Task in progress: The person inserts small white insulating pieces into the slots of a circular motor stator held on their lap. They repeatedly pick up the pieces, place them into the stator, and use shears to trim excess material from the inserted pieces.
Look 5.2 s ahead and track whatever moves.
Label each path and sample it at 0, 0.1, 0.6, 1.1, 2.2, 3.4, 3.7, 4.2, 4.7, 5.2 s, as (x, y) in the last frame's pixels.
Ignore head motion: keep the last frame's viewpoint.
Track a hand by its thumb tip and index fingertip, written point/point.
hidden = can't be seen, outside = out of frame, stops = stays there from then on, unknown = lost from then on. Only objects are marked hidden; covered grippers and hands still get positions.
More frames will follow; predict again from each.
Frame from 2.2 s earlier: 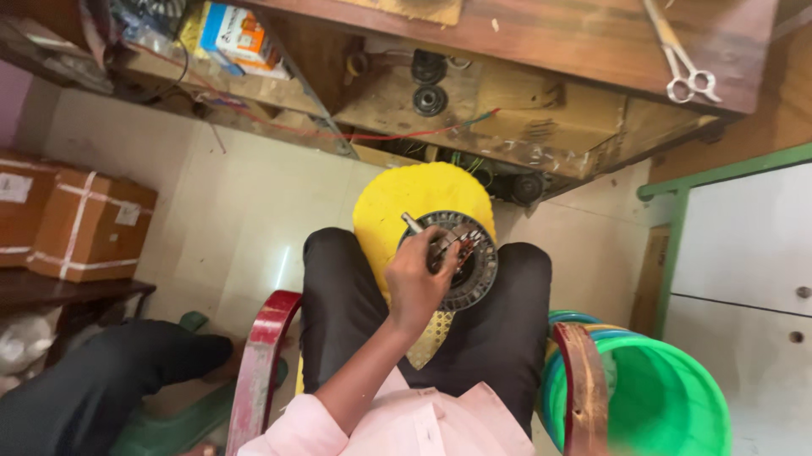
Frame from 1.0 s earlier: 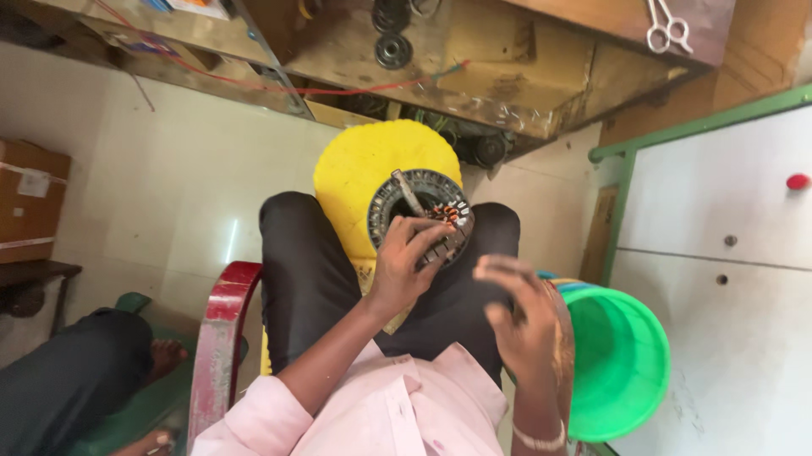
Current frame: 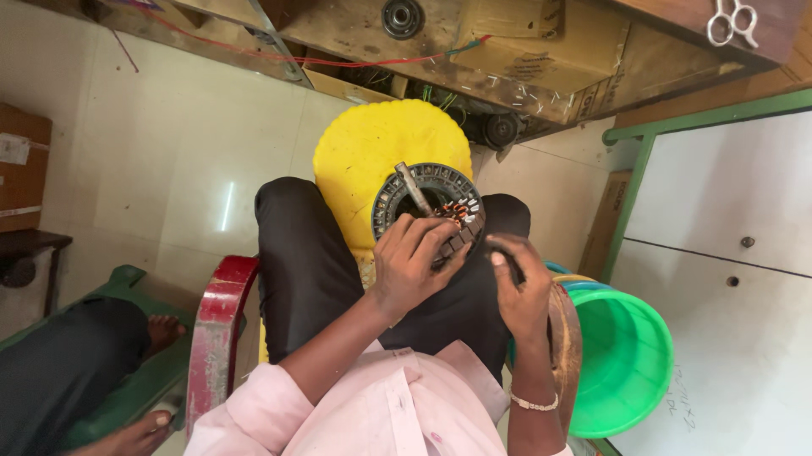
copper-wound stator with shaft: (453, 228) (452, 222) (438, 214) (449, 209) (418, 235) (418, 235) (418, 235) (427, 247) (432, 270) (432, 270)
silver scissors: (728, 10) (728, 10) (728, 10) (728, 10) (728, 10) (728, 10) outside (736, 9) (422, 237) (424, 273)
small white insulating piece: hidden hidden hidden hidden (620, 11) (424, 226) (398, 254) (408, 251) (412, 189) (410, 217)
left hand: (463, 244)/(451, 226) (462, 237)/(449, 219) (448, 228)/(434, 201) (455, 217)/(445, 193) (452, 200)/(445, 164) (436, 274)/(428, 267) (417, 243)/(405, 242) (414, 254)/(397, 217) (412, 197)/(418, 191) (419, 214)/(424, 203)
right hand: (496, 253)/(494, 240) (492, 254)/(490, 242) (492, 251)/(488, 241) (499, 235)/(494, 222) (616, 30)/(630, 4) (677, 91)/(699, 70) (726, 23)/(757, 10) (698, 59)/outside (459, 269)/(458, 239) (432, 305)/(446, 251)

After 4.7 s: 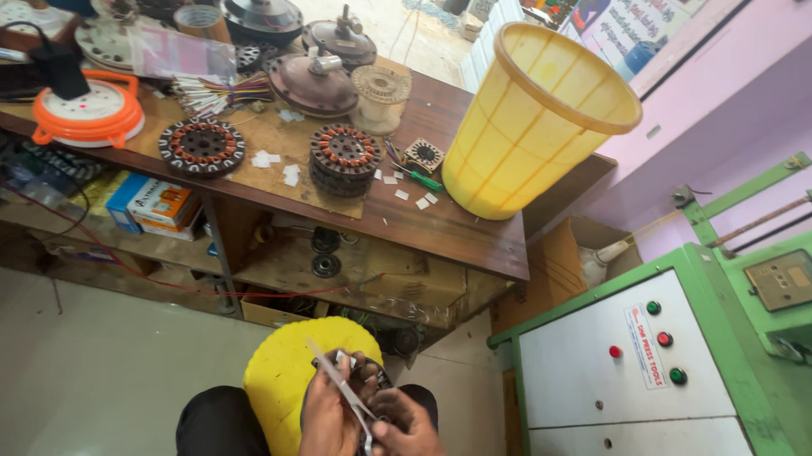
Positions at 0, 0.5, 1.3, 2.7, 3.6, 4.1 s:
silver scissors: (349, 394) (352, 421) (369, 448) (348, 453) (378, 433) (413, 404)
small white insulating piece: (340, 358) (341, 373) (356, 403) (329, 409) (329, 406) (367, 447)
left hand: (341, 364)/(345, 360) (348, 369)/(350, 363) (353, 404)/(363, 394) (320, 401)/(325, 396) (318, 400)/(324, 397) outside/(370, 415)
right hand: (378, 424)/(375, 404) outside/(366, 413) outside outside outside (375, 451)/(380, 434)

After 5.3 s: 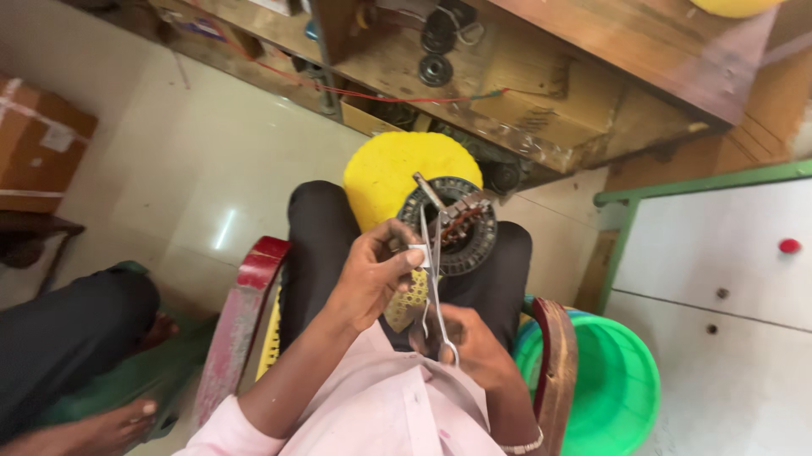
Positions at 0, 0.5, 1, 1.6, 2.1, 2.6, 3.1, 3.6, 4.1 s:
silver scissors: (433, 285) (421, 290) (414, 296) (514, 259) (702, 51) (699, 37) stops
small white insulating piece: (419, 256) (410, 246) (399, 247) (362, 212) (359, 241) (404, 266) (436, 289) (436, 279) (442, 300)
left hand: (416, 255)/(410, 246) (404, 245)/(416, 236) (395, 246)/(403, 237) (350, 213)/(352, 202) (351, 242)/(354, 234) (402, 265)/(406, 257) (432, 281)/(426, 275) (430, 281)/(417, 282) (439, 321)/(434, 308)
right hand: (438, 355)/(408, 320) (435, 362)/(398, 327) (410, 364)/(403, 342) (495, 317)/(466, 292) (671, 110)/(726, 83) (547, 218)/(553, 205) (445, 291)/(449, 288) (443, 279)/(451, 274) (441, 297)/(449, 292)

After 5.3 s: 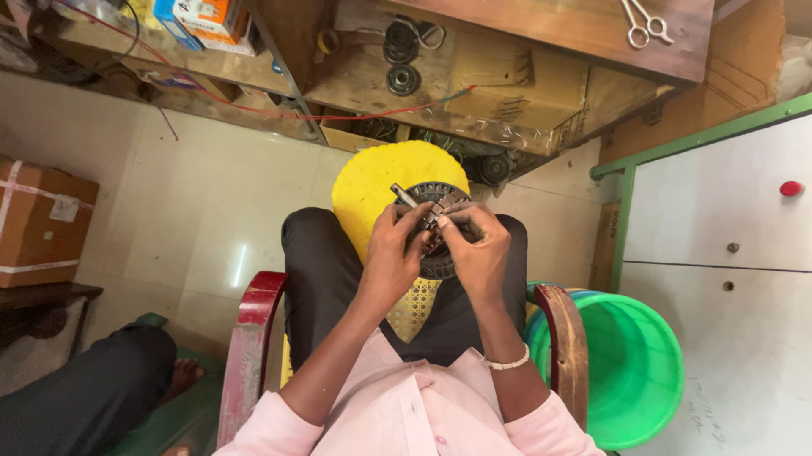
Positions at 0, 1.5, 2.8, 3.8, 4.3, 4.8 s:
left hand: (426, 236)/(430, 203) (434, 232)/(425, 203) (431, 230)/(422, 202) (432, 232)/(424, 206) (438, 241)/(427, 206) (425, 247)/(411, 213)
right hand: (443, 219)/(446, 221) (458, 223)/(457, 205) (457, 231)/(448, 212) (457, 233)/(451, 213) (525, 180)/(522, 177) outside

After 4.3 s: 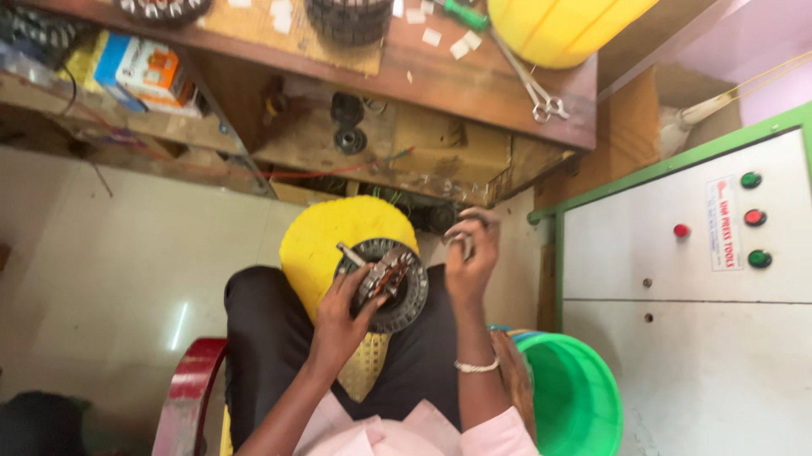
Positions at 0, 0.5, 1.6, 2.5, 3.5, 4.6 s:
silver scissors: (530, 84) (530, 84) (530, 84) (525, 80) (395, 336) (376, 341)
small white insulating piece: (472, 39) (461, 36) (396, 321) (348, 347) (369, 307) (353, 305)
left hand: (384, 295)/(371, 264) (372, 302)/(358, 269) (394, 325)/(389, 315) (357, 344)/(342, 311) (374, 315)/(371, 272) (359, 301)/(369, 292)
right hand: (457, 237)/(454, 235) (468, 39)/(476, 22) (411, 322)/(406, 318) (554, 95)/(567, 85) (408, 410)/(383, 391) (394, 409)/(362, 385)

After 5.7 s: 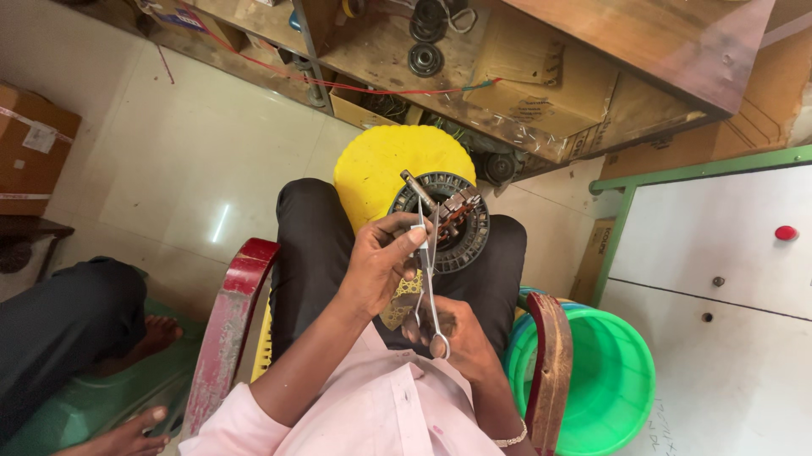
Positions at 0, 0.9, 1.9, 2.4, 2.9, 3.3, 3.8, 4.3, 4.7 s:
silver scissors: (428, 279) (424, 278) (411, 283) (413, 282) (515, 267) (517, 280) (487, 264) (417, 296) (410, 291)
small white insulating piece: (419, 236) (414, 236) (397, 237) (397, 234) (437, 286) (429, 275) (418, 260) (406, 244) (396, 235)
left hand: (418, 233)/(427, 226) (413, 231)/(420, 227) (389, 227)/(397, 225) (389, 225)/(397, 223) (436, 294)/(448, 250) (437, 303)/(451, 289) (440, 290)/(449, 277) (408, 246)/(419, 223) (392, 234)/(400, 223)
right hand: (437, 349)/(407, 323) (437, 344)/(398, 309) (416, 344)/(399, 325) (414, 338)/(408, 330) (450, 295)/(459, 272) (452, 303)/(464, 285) (440, 287)/(455, 269) (436, 371)/(389, 333) (413, 361)/(391, 326)

